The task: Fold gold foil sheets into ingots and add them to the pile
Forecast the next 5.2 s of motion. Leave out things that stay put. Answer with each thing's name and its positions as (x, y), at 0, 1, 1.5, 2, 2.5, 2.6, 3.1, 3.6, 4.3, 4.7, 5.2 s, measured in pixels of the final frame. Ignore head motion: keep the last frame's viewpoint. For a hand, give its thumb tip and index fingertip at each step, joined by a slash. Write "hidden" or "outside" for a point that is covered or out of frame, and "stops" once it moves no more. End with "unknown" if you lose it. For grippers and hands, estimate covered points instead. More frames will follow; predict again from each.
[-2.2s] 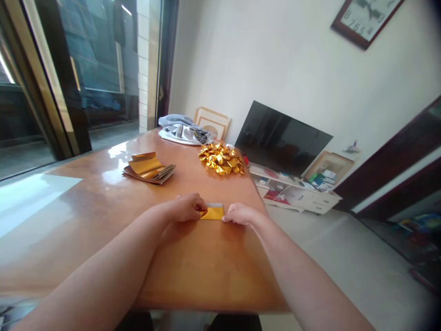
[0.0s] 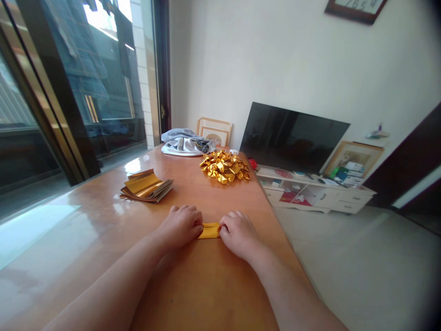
gold foil sheet: (210, 231) (210, 231) (216, 221) (217, 225) (215, 232) (213, 232) (205, 233) stops
left hand: (201, 227)/(198, 228) (199, 227)/(201, 223) (210, 222)/(209, 221) (212, 219)/(211, 224) (204, 230)/(208, 222) (203, 230)/(205, 220) (199, 228)/(200, 223) (190, 235)/(198, 240) (194, 244)/(197, 236) (197, 242)/(197, 237) (200, 243)/(197, 236)
right hand: (223, 227)/(223, 230) (224, 226)/(223, 227) (220, 222)/(219, 221) (227, 216)/(225, 220) (225, 218)/(228, 226) (226, 218)/(227, 221) (215, 240)/(211, 244) (215, 240)/(207, 239) (207, 242)/(207, 240) stops

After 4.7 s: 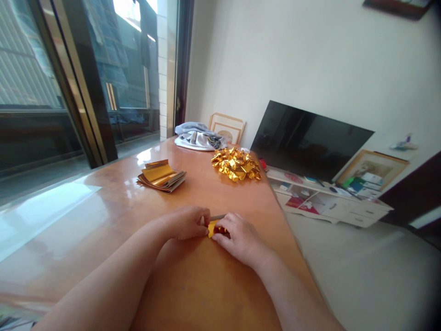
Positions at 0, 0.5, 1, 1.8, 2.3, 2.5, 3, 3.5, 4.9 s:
gold foil sheet: (214, 226) (215, 225) (213, 221) (214, 222) (219, 219) (219, 219) (218, 219) (219, 219) (225, 222)
left hand: (208, 234)/(208, 229) (212, 235)/(208, 228) (201, 223)/(206, 226) (209, 222)/(204, 225) (208, 219)/(203, 224) (207, 220)/(203, 224) (205, 220)/(203, 223) (209, 220)/(202, 222) (211, 222)/(216, 224)
right hand: (215, 236)/(216, 234) (216, 238)/(216, 233) (219, 226)/(219, 231) (221, 226)/(220, 225) (223, 233)/(214, 231) (222, 233)/(214, 230) (222, 232)/(214, 228) (223, 233)/(214, 226) (232, 241)/(227, 241)

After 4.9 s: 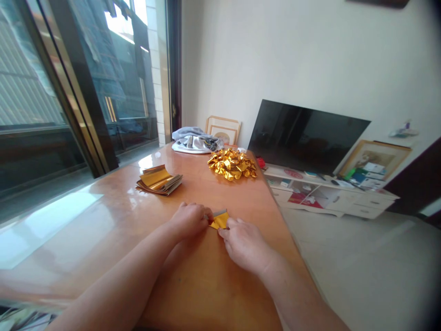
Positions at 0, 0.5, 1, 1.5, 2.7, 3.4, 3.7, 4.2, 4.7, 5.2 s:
left hand: (205, 221)/(211, 223) (214, 227)/(211, 221) (201, 225)/(210, 221) (206, 221)/(208, 221) (210, 222)/(216, 225) (216, 230)/(221, 236) (218, 234)/(222, 233) (222, 226)/(222, 231) (218, 232)/(220, 234) (220, 228)/(222, 228)
right hand: (225, 237)/(221, 237) (224, 235)/(219, 233) (224, 236)/(220, 233) (224, 236)/(221, 236) (229, 218)/(230, 219) (233, 232)/(225, 233) (229, 231)/(225, 231) (230, 233)/(224, 230) (237, 232)/(229, 229) (233, 235)/(228, 230)

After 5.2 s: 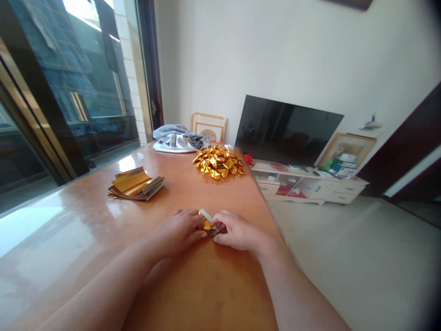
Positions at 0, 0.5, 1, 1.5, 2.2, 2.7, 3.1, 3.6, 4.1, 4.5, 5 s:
left hand: (206, 232)/(208, 233) (201, 240)/(203, 234) (200, 235)/(206, 236) (204, 232)/(204, 234) (205, 238)/(205, 236) (208, 230)/(210, 232) (205, 228)/(205, 233) (205, 225)/(204, 228) (202, 225)/(202, 228) (201, 226)/(205, 224) (201, 226)/(207, 226)
right hand: (220, 238)/(215, 233) (218, 237)/(215, 236) (213, 240)/(211, 236) (213, 233)/(213, 233) (220, 235)/(215, 234) (215, 234)/(216, 234) (225, 233)/(218, 233) (225, 233)/(219, 234) (217, 231)/(219, 234) stops

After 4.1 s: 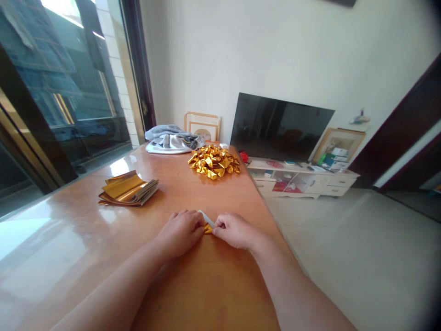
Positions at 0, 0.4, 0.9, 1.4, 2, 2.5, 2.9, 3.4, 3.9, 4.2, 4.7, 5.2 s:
left hand: (200, 229)/(200, 231) (199, 229)/(203, 227) (199, 230)/(205, 228) (200, 230)/(205, 230) (198, 229)/(205, 230) (198, 229)/(203, 228) (199, 226)/(206, 231) (199, 225)/(204, 228) (196, 230)/(204, 223) (199, 228)/(204, 220) (202, 229)/(205, 214) (199, 226)/(203, 220)

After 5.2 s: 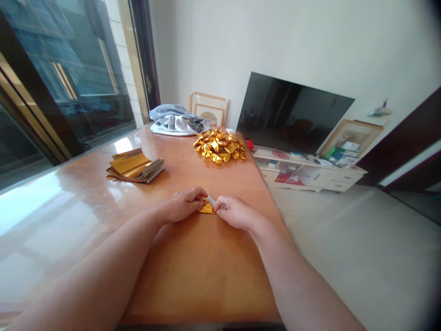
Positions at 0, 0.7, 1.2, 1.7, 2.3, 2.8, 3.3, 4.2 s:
left hand: (203, 206)/(206, 200) (205, 209)/(210, 210) (208, 207)/(211, 209) unknown
right hand: (221, 214)/(216, 214) (221, 213)/(216, 213) (222, 213)/(219, 213) (220, 214)/(218, 214) (219, 212)/(221, 215) (216, 215)/(219, 216) (210, 214)/(216, 215) (206, 215)/(211, 218)

